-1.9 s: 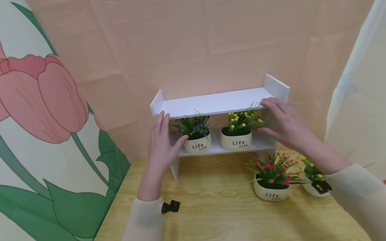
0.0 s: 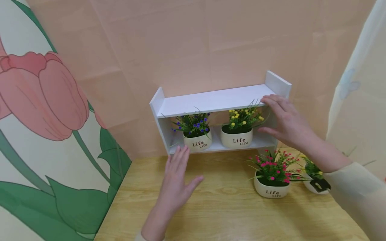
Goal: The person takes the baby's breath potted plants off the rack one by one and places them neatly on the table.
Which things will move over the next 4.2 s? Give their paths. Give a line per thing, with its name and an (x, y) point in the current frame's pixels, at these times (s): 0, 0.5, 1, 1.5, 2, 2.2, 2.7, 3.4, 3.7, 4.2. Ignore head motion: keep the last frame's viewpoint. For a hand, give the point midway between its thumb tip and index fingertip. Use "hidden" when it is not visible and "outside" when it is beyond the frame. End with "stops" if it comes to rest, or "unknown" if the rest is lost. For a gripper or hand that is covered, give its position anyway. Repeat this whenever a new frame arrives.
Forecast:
left hand: (203, 163) (199, 157) (196, 147) (195, 140) (197, 137) (199, 136) stops

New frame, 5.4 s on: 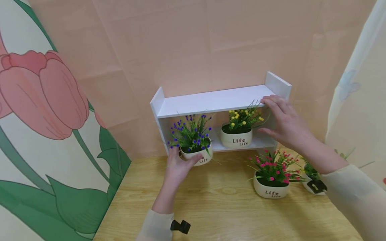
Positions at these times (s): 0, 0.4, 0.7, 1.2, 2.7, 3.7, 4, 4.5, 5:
white pot with blue-purple flowers: (195, 144) (195, 148) (197, 153) (207, 161) (225, 176) (229, 178) stops
left hand: (199, 146) (201, 149) (205, 155) (214, 163) (231, 177) (235, 177) (234, 177) (234, 178) (229, 178)

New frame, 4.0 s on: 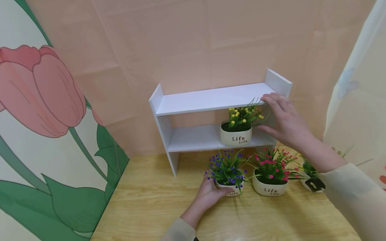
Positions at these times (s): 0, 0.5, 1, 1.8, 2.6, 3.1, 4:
left hand: (233, 175) (233, 176) (228, 176) (214, 167) (222, 140) (230, 130) unknown

